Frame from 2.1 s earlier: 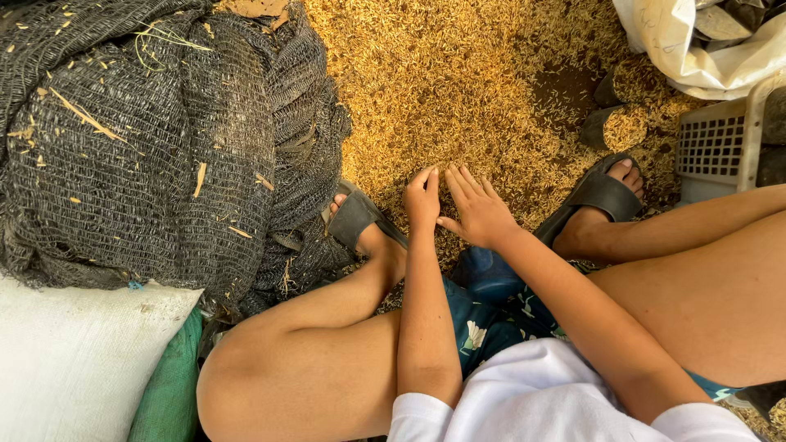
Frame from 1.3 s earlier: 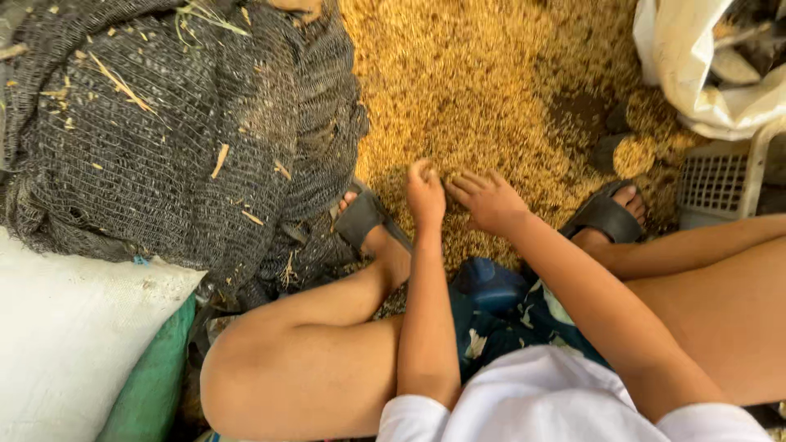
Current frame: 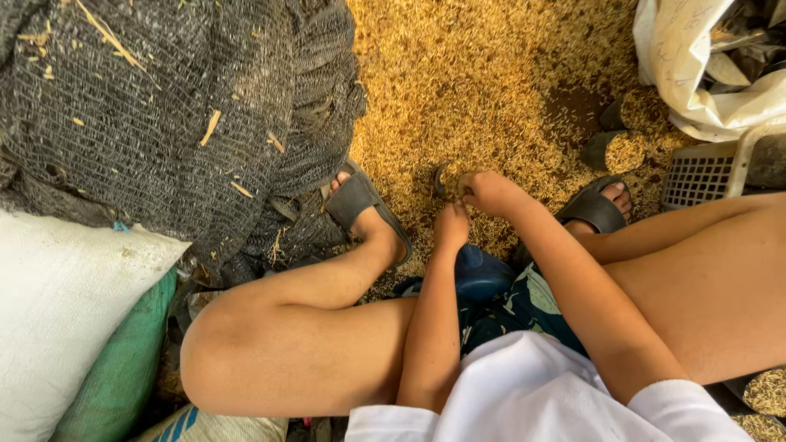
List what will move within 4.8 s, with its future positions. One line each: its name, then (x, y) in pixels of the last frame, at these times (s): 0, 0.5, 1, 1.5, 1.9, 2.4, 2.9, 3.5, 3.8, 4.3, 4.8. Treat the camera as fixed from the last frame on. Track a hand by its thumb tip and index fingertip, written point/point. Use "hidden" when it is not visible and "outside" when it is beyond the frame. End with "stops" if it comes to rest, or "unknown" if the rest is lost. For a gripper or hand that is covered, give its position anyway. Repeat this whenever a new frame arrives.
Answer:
left hand: (458, 200)/(465, 218) (443, 188)/(447, 201) (454, 200)/(450, 209) (451, 208)/(450, 218) (445, 159)/(446, 154) (452, 176)/(443, 168) (456, 159)/(456, 153) (468, 168)/(467, 164) (430, 173)/(428, 178) (447, 172)/(438, 177) (441, 179)/(431, 189)
right hand: (467, 203)/(468, 197) (470, 192)/(465, 190) (462, 198)/(456, 192) (451, 200)/(446, 195) (461, 174)/(495, 158) (467, 204)/(482, 165) (463, 211)/(463, 168) (475, 221)/(469, 179) (471, 201)/(461, 176) (459, 211)/(450, 178) (465, 210)/(459, 180)

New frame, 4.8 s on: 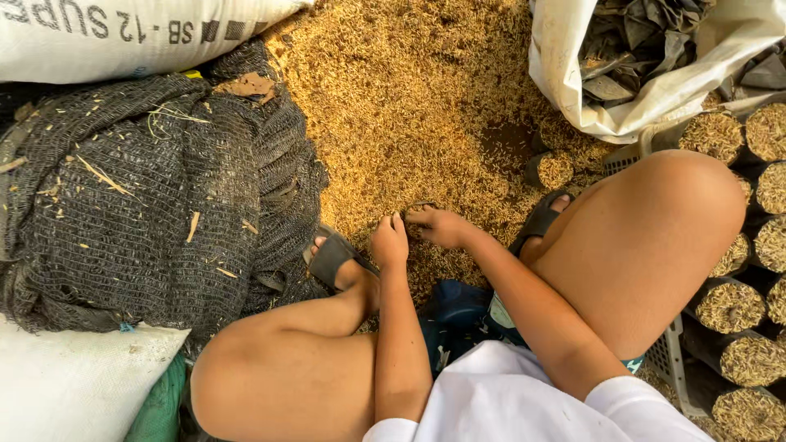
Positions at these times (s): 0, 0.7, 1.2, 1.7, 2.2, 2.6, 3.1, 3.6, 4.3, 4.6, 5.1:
black nursery bag filled with rice husks: (419, 221) (423, 217) (428, 219) (434, 216) (437, 213) stops
left hand: (399, 216)/(395, 227) (406, 229)/(408, 244) (415, 241)/(388, 211) (411, 208)/(404, 207) (417, 216)/(419, 202) (418, 207)/(418, 192) (421, 205)/(424, 192) (430, 205)/(422, 201) (422, 208)/(421, 205) (425, 204)/(421, 204) (416, 205)/(411, 206)
right hand: (425, 236)/(413, 213) (417, 231)/(418, 227) (452, 200)/(452, 199) (457, 206)/(456, 202) (454, 202)/(453, 198) (454, 201)/(452, 197) (449, 216)/(447, 203) (446, 202)/(450, 193) (439, 208)/(447, 201) (437, 201)/(441, 195) (439, 206)/(445, 191)

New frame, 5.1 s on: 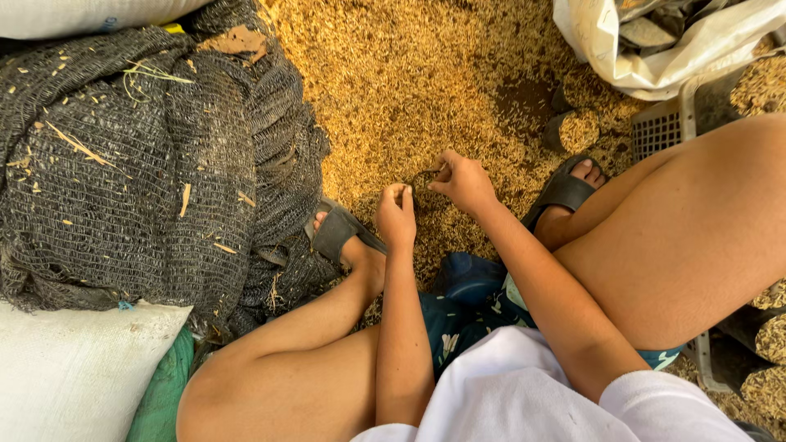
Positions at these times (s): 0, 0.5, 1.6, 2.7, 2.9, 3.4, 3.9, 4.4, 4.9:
black nursery bag filled with rice husks: (429, 190) (428, 190) (442, 182) (425, 191) (433, 179) (540, 103) (524, 95) stops
empty black plastic nursery bag: hidden hidden hidden hidden hidden (648, 32) (648, 32) (634, 51) outside
left hand: (408, 187)/(404, 187) (421, 194)/(414, 190) (451, 190)/(409, 166) (406, 189)/(403, 179) (411, 177)/(405, 164) (419, 190)/(412, 177) (423, 193)/(415, 184) (436, 201)/(415, 186) (433, 195)/(412, 182)
right hand: (433, 189)/(439, 172) (433, 190)/(440, 172) (481, 158)/(476, 161) (438, 181)/(442, 173) (454, 166)/(450, 169) (552, 119)/(536, 122) (537, 108)/(516, 129) (648, 50)/(657, 46) (674, 17)/(664, 20)

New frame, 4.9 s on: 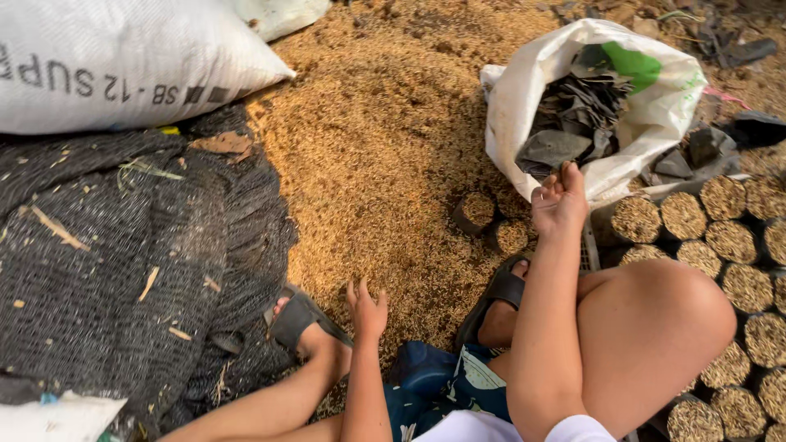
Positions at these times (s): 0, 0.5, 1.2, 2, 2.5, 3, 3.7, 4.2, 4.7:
empty black plastic nursery bag: (553, 150) (382, 240) (402, 224) (415, 224) hidden hidden hidden hidden hidden
black smartphone: hidden hidden hidden (235, 427) (243, 423) outside (268, 426) outside outside
left hand: (383, 290)/(363, 277) (398, 257)/(392, 244) (383, 251)/(386, 240) (263, 407)/outside (253, 409)/outside outside/(196, 435) (225, 430)/(196, 423) outside (319, 421)/(329, 428)
right hand: (569, 166)/(562, 167) (405, 221)/(408, 228) (407, 226)/(404, 222) (428, 216)/(428, 219) (429, 227)/(425, 224) (425, 234)/(411, 231) (432, 221)/(430, 224) (426, 222)/(423, 221) (403, 236)/(399, 234)

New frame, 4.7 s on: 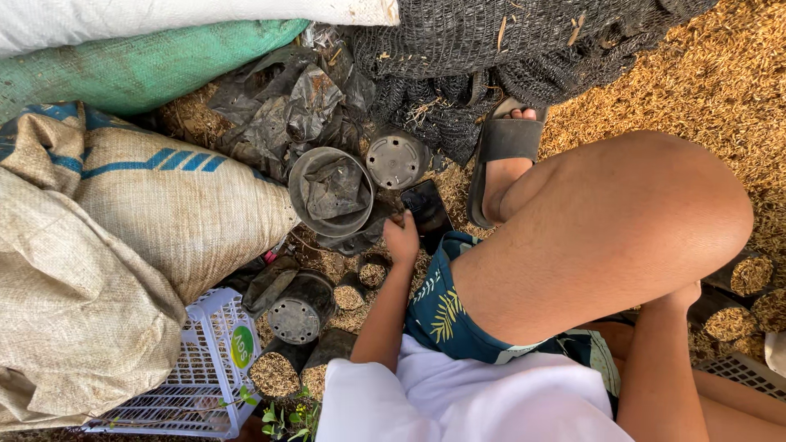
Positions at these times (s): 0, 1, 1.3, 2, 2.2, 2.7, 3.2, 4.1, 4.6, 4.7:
black smartphone: (426, 214) (438, 222) (433, 223) (435, 220) (434, 221) (436, 219) (437, 214) (463, 196) (400, 139) (398, 142)
left hand: (409, 210)/(401, 220) (417, 223)/(397, 225) (420, 224)/(394, 225) (423, 222)/(393, 224) (421, 222)/(392, 224) (427, 229)/(393, 224) (441, 222)/(409, 226) (464, 219)/(430, 168) (405, 131)/(353, 91) (404, 133)/(351, 95)
right hand: (678, 235)/(672, 228) (668, 230)/(662, 225) (666, 229)/(659, 225) (660, 224)/(653, 221) (664, 222)/(657, 221) (666, 222)/(660, 222) stops

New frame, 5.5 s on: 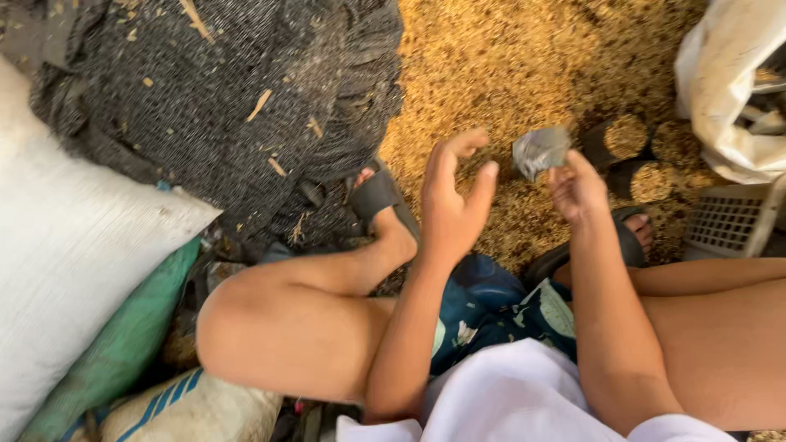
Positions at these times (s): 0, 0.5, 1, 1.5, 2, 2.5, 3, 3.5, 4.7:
empty black plastic nursery bag: (540, 151) (525, 186) (497, 194) (491, 201) (480, 194) (483, 201) (477, 199) (460, 174) (424, 200)
left hand: (489, 165)/(476, 140) (512, 178)/(503, 167) (490, 193)/(484, 181) (483, 198)/(484, 185) (471, 190)/(480, 194) (478, 200)/(486, 177) (466, 206)/(479, 182) (444, 187)/(444, 157) (419, 204)/(415, 186)
right hand: (572, 156)/(564, 161) (547, 176)/(549, 174) (510, 206)/(501, 199) (491, 204)/(487, 199) (494, 214)/(490, 206) (477, 201)/(474, 199) (467, 219)/(464, 208) (476, 232)/(477, 240) (468, 195)/(479, 158)

